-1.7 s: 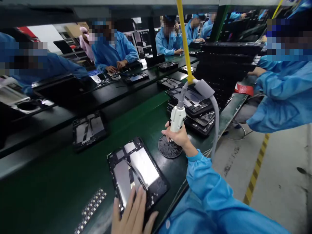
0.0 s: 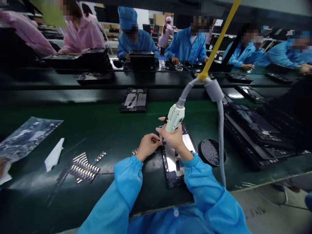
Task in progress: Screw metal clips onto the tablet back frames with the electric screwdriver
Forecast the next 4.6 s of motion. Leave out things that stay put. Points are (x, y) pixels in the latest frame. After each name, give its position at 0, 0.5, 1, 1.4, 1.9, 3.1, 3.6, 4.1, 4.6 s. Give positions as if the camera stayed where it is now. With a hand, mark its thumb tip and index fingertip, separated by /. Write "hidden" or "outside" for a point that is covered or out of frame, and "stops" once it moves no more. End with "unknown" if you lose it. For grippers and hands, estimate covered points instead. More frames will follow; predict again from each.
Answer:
white electric screwdriver: (175, 118) (170, 120) (170, 122) (171, 122) (181, 120) (224, 134) (205, 118) (178, 116) (174, 118)
strip of metal clips: (135, 152) (135, 152) (135, 152) (135, 152) (135, 152) (144, 150) (129, 153) stops
left hand: (163, 142)/(160, 142) (162, 143)/(160, 142) (161, 143)/(161, 142) (161, 143)/(161, 143) (130, 146)/(130, 146) (149, 157)/(149, 154) (163, 153)/(165, 154) (149, 144)/(151, 143) (146, 146)/(151, 143)
right hand: (157, 129)/(159, 121) (153, 130)/(154, 123) (153, 133)/(156, 123) (152, 134)/(155, 127) (157, 130)/(160, 120) (206, 136)/(209, 134) (176, 127)/(181, 122) (159, 126)/(162, 118) (158, 128)/(160, 123)

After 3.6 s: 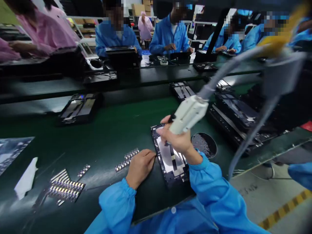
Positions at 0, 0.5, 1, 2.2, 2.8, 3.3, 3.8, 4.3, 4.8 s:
white electric screwdriver: (188, 116) (162, 115) (159, 118) (162, 133) (158, 130) (176, 126) (228, 124) (220, 122) (215, 122)
black tablet back frame: (173, 155) (173, 155) (173, 155) (123, 99) (102, 102) (82, 105) stops
black tablet back frame: (183, 91) (183, 91) (183, 91) (183, 91) (169, 86) (169, 113) (168, 156) (175, 150) (171, 154)
left hand: (153, 155)/(157, 156) (137, 149)/(141, 147) (133, 152)/(139, 148) (152, 111)/(152, 107) (152, 100)/(154, 94) unknown
right hand: (159, 129)/(164, 123) (143, 129)/(147, 120) (143, 131)/(145, 125) (159, 144)/(162, 140) (161, 137)/(159, 134) (171, 136)/(172, 125) (207, 127)/(210, 126) (202, 126)/(205, 125) (201, 127)/(203, 122)

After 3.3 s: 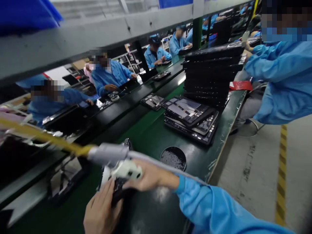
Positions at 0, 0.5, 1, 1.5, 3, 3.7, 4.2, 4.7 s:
white electric screwdriver: (127, 171) (172, 135) (167, 136) (164, 137) (103, 180) (119, 162) (164, 132) (160, 135)
black tablet back frame: (124, 153) (143, 204) (147, 191) (145, 199) stops
right hand: (123, 189)/(123, 174) (157, 150)/(161, 145) (156, 149)/(159, 146) (155, 151)/(157, 144) (89, 212)/(92, 200) (100, 196)/(106, 181) (152, 147)/(155, 140) (151, 149)/(153, 144)

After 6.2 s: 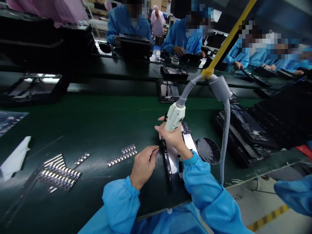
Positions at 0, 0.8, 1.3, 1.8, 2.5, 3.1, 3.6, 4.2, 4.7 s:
white electric screwdriver: (175, 117) (207, 120) (178, 130) (235, 121) (215, 117) (222, 115) (215, 119) (212, 117) (212, 115)
black tablet back frame: (178, 155) (171, 144) (134, 87) stops
round black screw tray: (209, 151) (209, 151) (209, 151) (209, 149) (199, 144) (193, 133) (190, 130) (186, 120) (195, 146)
left hand: (156, 151)/(160, 148) (172, 172)/(172, 163) (119, 105)/(119, 109) (203, 155)/(207, 135) (198, 150)/(204, 126) (193, 142)/(197, 119) (193, 134)/(191, 112) (190, 125)/(184, 106) (185, 141)/(176, 148)
right hand: (156, 126)/(158, 122) (179, 124)/(184, 116) (170, 138)/(173, 134) (221, 123)/(223, 119) (209, 120)/(213, 116) (214, 119)/(217, 118) (209, 119)/(213, 116) (208, 120)/(210, 116) (208, 120)/(210, 116)

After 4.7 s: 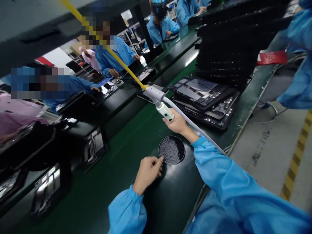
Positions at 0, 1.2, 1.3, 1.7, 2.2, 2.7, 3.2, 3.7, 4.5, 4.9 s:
white electric screwdriver: (165, 112) (162, 111) (163, 111) (173, 112) (163, 120) (160, 124) (151, 138) (111, 176) (113, 175) (115, 178)
black tablet back frame: (94, 146) (127, 169) (130, 172) (151, 186) (153, 185) (151, 188) (157, 185) stops
right hand: (165, 119)/(164, 113) (164, 119)/(162, 113) (163, 119)/(162, 112) (159, 125)/(162, 122) (152, 135)/(154, 128) (151, 137)/(153, 131) (138, 158)/(137, 144) (98, 206)/(98, 186) (102, 203)/(102, 185) (104, 204)/(106, 192)

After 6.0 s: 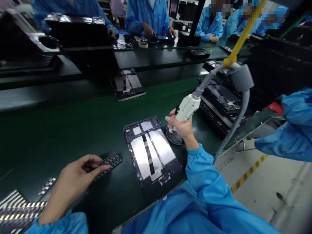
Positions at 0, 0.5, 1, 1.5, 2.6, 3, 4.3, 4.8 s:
white electric screwdriver: (188, 108) (177, 111) (160, 114) (127, 118) (122, 124) (147, 111) hidden (141, 123)
strip of metal clips: (107, 165) (107, 164) (108, 165) (101, 158) (103, 159) (95, 162) stops
left hand: (111, 164)/(102, 163) (103, 161)/(102, 164) (107, 166)/(104, 163) (96, 157)/(100, 153) (94, 161)/(100, 156) (157, 190)/(156, 174) unknown
right hand: (166, 117)/(172, 114) (161, 121)/(164, 116) (126, 133)/(132, 119) (103, 136)/(107, 128) (100, 142)/(105, 137) (114, 131)/(120, 116) unknown

